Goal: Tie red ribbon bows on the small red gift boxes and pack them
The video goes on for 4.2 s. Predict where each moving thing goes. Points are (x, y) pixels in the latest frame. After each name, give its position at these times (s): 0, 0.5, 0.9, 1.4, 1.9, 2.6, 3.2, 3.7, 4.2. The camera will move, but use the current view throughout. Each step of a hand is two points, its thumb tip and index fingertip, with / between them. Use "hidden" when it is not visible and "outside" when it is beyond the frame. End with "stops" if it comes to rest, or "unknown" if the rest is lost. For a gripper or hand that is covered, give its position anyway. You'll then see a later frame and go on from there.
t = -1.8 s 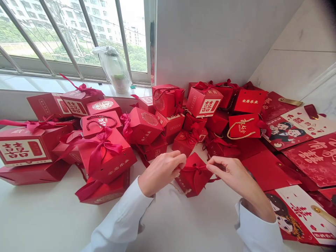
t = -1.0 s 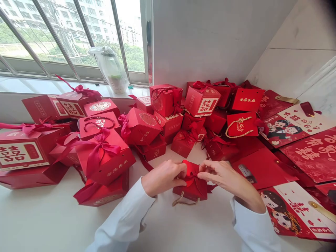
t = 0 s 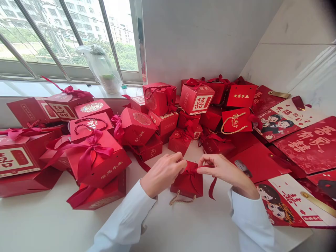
small red gift box with gold cord handle: (188, 181) (189, 178) (188, 173) (179, 168) (175, 169) stops
red satin ribbon: (190, 173) (190, 168) (189, 167) (179, 163) (176, 160) (175, 162) stops
left hand: (175, 165)/(178, 173) (170, 154)/(168, 165) (162, 171)/(166, 164) (172, 163)/(166, 167) (167, 161)/(164, 164) (162, 169)/(162, 170) (172, 161)/(164, 169) (175, 167)/(166, 175) (174, 168)/(163, 173)
right hand: (197, 169)/(200, 171) (198, 168)/(204, 174) (194, 161)/(201, 163) (182, 156)/(188, 158) (182, 156)/(187, 159) (182, 157)/(188, 161) stops

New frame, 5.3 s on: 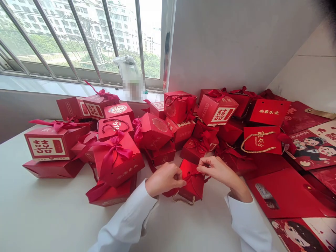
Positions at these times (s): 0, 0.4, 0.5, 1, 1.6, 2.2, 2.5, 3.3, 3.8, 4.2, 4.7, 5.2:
red satin ribbon: (191, 175) (191, 174) (191, 173) (188, 173) (189, 172) (191, 171) (193, 169) (195, 168) (197, 167) (193, 165) (186, 170) (189, 171)
left hand: (183, 182)/(174, 184) (185, 179)/(174, 181) (186, 178)/(174, 181) (182, 170)/(171, 177) (185, 176)/(177, 181) (188, 180)/(181, 182) (195, 175)/(197, 173) (195, 174)/(198, 168) (195, 174)/(197, 171) (196, 177)/(194, 153) (189, 170)/(191, 170) (189, 170)/(187, 171)
right hand: (198, 168)/(202, 174) (198, 165)/(202, 171) (197, 164)/(202, 171) (195, 163)/(198, 169) (197, 163)/(195, 161) (198, 162)/(196, 160) (198, 162)/(196, 160) (199, 163)/(196, 160) (202, 161)/(200, 157) (197, 156)/(193, 157) (189, 181)/(188, 182) (192, 179)/(197, 180)

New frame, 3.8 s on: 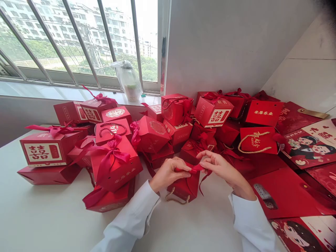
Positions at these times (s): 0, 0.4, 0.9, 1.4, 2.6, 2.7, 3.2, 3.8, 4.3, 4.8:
red satin ribbon: (195, 169) (191, 167) (184, 172) (187, 174) (190, 168) (190, 168) (187, 169) stops
left hand: (193, 176)/(195, 173) (195, 179)/(192, 155) (187, 172)/(190, 172) (187, 172)/(186, 173) (190, 167)/(188, 167) (189, 167)/(188, 165) (184, 164)/(189, 159) (184, 170)/(189, 162) (187, 170)/(187, 161) (185, 172)/(183, 157)
right hand: (200, 163)/(198, 159) (195, 158)/(191, 159) (187, 183)/(186, 184) (190, 181)/(195, 182) (191, 173)/(193, 179) (191, 173)/(191, 176) (190, 173)/(193, 175) (189, 171)/(191, 173) (189, 172)/(191, 173) (189, 174)/(191, 174)

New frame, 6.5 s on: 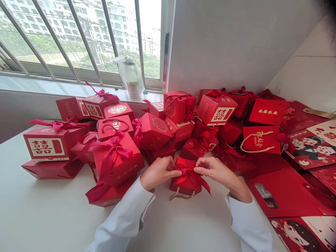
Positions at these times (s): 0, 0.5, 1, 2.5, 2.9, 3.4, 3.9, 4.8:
red satin ribbon: (187, 171) (189, 171) (191, 171) (193, 169) (195, 169) (193, 167) (193, 169) (189, 167)
left hand: (183, 171)/(175, 172) (172, 176)/(176, 182) (179, 197)/(180, 195) unknown
right hand: (194, 169)/(197, 173) (195, 167)/(198, 171) (195, 166)/(199, 170) (195, 165)/(198, 169) (196, 159)/(203, 171) (196, 167)/(197, 170) (196, 164)/(200, 168) (199, 169)/(197, 163)

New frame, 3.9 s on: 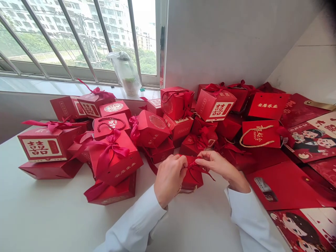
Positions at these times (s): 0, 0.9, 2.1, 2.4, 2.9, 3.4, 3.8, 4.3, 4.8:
left hand: (184, 168)/(186, 170) (178, 154)/(177, 162) (181, 161)/(177, 167) (179, 160)/(178, 166) (178, 158)/(178, 163) (181, 157)/(181, 159) (183, 157)/(181, 160) (180, 156)/(180, 157) (194, 163)/(189, 164)
right hand: (195, 160)/(199, 164) (198, 165)/(195, 159) (193, 163)/(197, 163) (193, 167)/(195, 161) (194, 160)/(196, 154) (194, 163)/(193, 156) (194, 159)/(194, 153) stops

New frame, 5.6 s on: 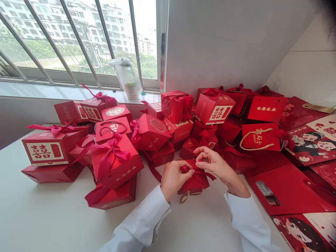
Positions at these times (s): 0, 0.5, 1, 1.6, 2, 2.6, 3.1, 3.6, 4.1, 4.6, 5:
small red gift box with gold cord handle: (193, 178) (189, 184) (191, 184) (192, 181) (193, 179) (193, 180) (191, 185) (191, 184) (191, 183) (190, 182) (187, 182)
left hand: (194, 171)/(193, 173) (195, 178)/(187, 172) (183, 162)/(182, 171) (184, 160)/(185, 164) (184, 159)/(184, 164) (195, 169)/(196, 171) (193, 174)/(192, 175) (191, 165)/(187, 164) (192, 176)/(187, 163) (191, 175)/(184, 165) (181, 175)/(182, 175)
right hand: (195, 163)/(195, 154) (194, 167)/(193, 159) (195, 172)/(192, 162) (198, 167)/(195, 158) (197, 164)/(197, 159) (199, 166)/(196, 162) (197, 168)/(197, 162) (199, 171)/(198, 170) (187, 167)/(185, 164) (190, 163)/(192, 166) (190, 162)/(193, 165)

